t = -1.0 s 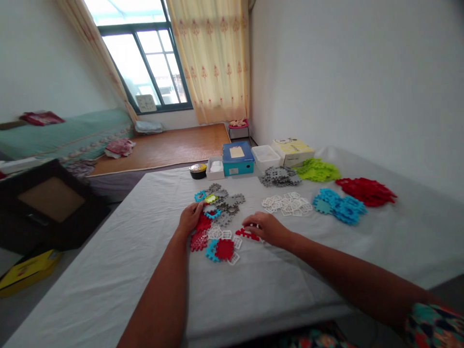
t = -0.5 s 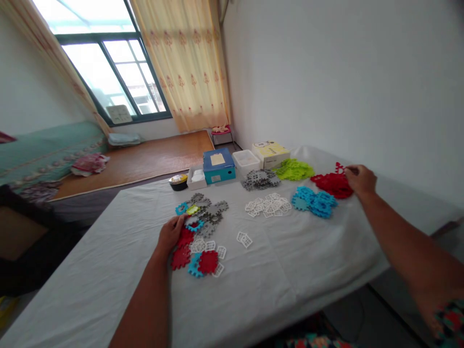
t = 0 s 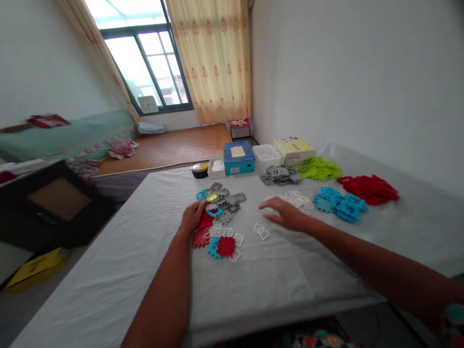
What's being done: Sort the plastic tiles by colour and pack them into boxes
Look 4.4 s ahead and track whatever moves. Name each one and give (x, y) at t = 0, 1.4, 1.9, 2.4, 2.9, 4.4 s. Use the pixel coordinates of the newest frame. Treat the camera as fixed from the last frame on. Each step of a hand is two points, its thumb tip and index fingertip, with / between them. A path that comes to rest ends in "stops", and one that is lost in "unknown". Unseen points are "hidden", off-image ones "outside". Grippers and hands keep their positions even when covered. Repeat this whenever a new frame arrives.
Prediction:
solid red tile: (226, 246) (368, 184) hidden hidden hidden hidden
red toothed tile: hidden hidden hidden hidden (235, 218) (349, 182)
right hand: (269, 214)/(264, 208) (364, 179)/(366, 180) (283, 202)/(278, 193) (222, 224)/(215, 223) (239, 216)/(232, 213) (354, 179)/(360, 176)

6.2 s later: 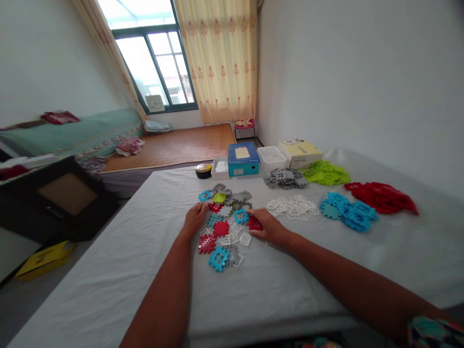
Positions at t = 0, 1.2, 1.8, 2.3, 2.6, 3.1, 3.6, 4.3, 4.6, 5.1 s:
red toothed tile: (254, 222) (390, 184) hidden hidden hidden hidden hidden hidden hidden hidden
solid red tile: (221, 229) (221, 229) (221, 229) (224, 232) (225, 230) (224, 225) (316, 203) hidden hidden hidden
grey toothed tile: hidden hidden hidden hidden hidden hidden hidden (247, 198) (239, 198) (257, 195)
right hand: (252, 232)/(245, 212) (388, 179)/(389, 178) (261, 225)/(255, 221) (224, 239)/(223, 228) (224, 239)/(225, 228) (225, 235)/(223, 222) (321, 210)/(319, 200) (278, 215)/(273, 208) (238, 205)/(235, 197) (259, 191)/(257, 191)

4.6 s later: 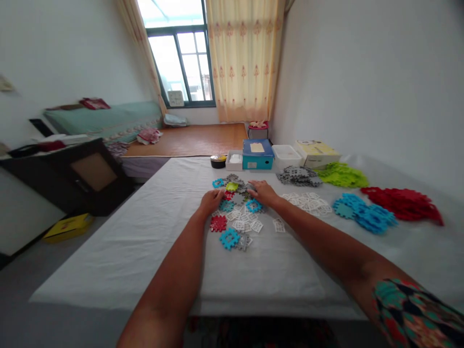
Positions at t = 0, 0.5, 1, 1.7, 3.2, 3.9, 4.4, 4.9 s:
grey toothed tile: (252, 187) (269, 186) (298, 167) hidden hidden hidden hidden hidden
grey square tile: hidden (257, 189) (257, 189) (256, 190) (276, 175) (276, 175) (276, 175) hidden
grey open-frame tile: hidden hidden hidden hidden (263, 195) (268, 193) (256, 189) (275, 175)
left hand: (224, 191)/(226, 199) (225, 190)/(226, 198) (225, 190)/(226, 198) (225, 190)/(225, 198) (225, 190)/(226, 199) (225, 190)/(226, 198) (236, 194)/(237, 193) (237, 197)/(236, 198)
right hand: (249, 193)/(247, 186) (272, 183)/(270, 183) (304, 168)/(305, 166) (258, 192)/(253, 192) (268, 193)/(267, 191) (272, 189)/(271, 188) (261, 189)/(262, 189) (276, 175)/(277, 175)

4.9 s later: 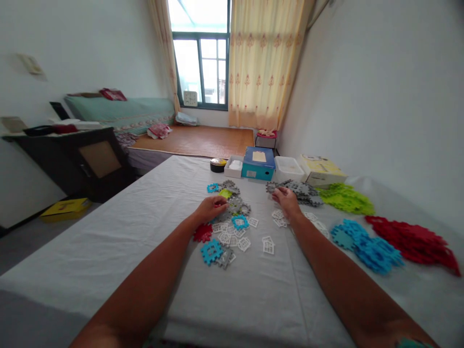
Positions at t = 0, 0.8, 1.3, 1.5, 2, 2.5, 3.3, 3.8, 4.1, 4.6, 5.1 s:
grey open-frame tile: hidden hidden (236, 202) (236, 203) (275, 190) hidden hidden hidden hidden hidden hidden
white window tile: (268, 245) (268, 245) (268, 245) (268, 245) (268, 245) (269, 244) (267, 199) hidden hidden hidden hidden
left hand: (228, 206)/(227, 207) (221, 204)/(224, 202) (225, 214)/(228, 205) (232, 211)/(233, 204) (222, 194)/(223, 194) (223, 198)/(224, 198) (251, 242)/(258, 235) (244, 227)/(245, 229) (244, 227)/(244, 228) (243, 224)/(243, 225) (229, 204)/(229, 209)
right hand: (273, 188)/(275, 188) (279, 189)/(282, 184) (249, 206)/(246, 202) (239, 214)/(236, 210) (280, 188)/(281, 185) (272, 245)/(267, 234) (267, 200)/(266, 201) (279, 214)/(276, 213) (307, 205)/(299, 203) (297, 210)/(288, 205) (258, 222)/(254, 220)

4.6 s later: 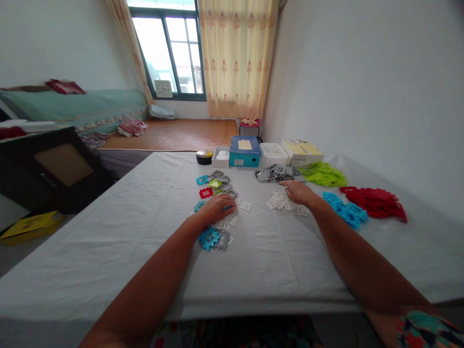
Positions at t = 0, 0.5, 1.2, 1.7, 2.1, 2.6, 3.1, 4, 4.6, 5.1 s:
white lattice tile: hidden hidden (231, 218) (241, 220) (236, 218) (237, 219) (265, 194) hidden hidden hidden
white lattice tile: hidden hidden hidden hidden hidden hidden (236, 200) (236, 200) (238, 200) (247, 208)
left hand: (236, 209)/(236, 210) (221, 193)/(221, 197) (221, 200)/(226, 199) (213, 194)/(217, 191) (212, 192)/(215, 190) (209, 192)/(214, 190) (208, 192)/(212, 190) (206, 191)/(210, 188) (209, 192)/(213, 190) (209, 192)/(213, 191)
right hand: (284, 190)/(275, 187) (249, 205)/(246, 204) (232, 227)/(228, 222) (237, 224)/(232, 220) (239, 212)/(237, 212) (248, 218)/(244, 212) (264, 194)/(260, 193) (250, 202)/(245, 200) (242, 210)/(237, 202) (248, 208)/(244, 207)

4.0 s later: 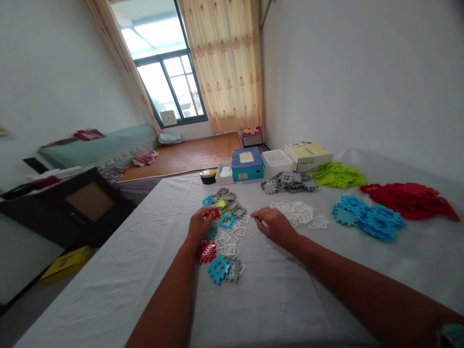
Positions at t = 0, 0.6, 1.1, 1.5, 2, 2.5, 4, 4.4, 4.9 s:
white lattice tile: (244, 218) (247, 219) (257, 226) (256, 228) hidden hidden hidden hidden hidden
white lattice tile: (240, 231) (240, 231) (240, 231) (240, 231) (240, 231) (251, 237) (248, 237) (278, 211) hidden
white lattice tile: hidden hidden hidden hidden hidden (238, 225) (238, 225) (238, 225) (246, 235)
right hand: (259, 220)/(254, 218) (253, 229)/(246, 221) (259, 225)/(255, 225) (258, 232)/(254, 228) (259, 225)/(252, 215) (253, 237)/(251, 235) (247, 239)/(247, 236) (275, 203)/(277, 201) (247, 242)/(245, 236)

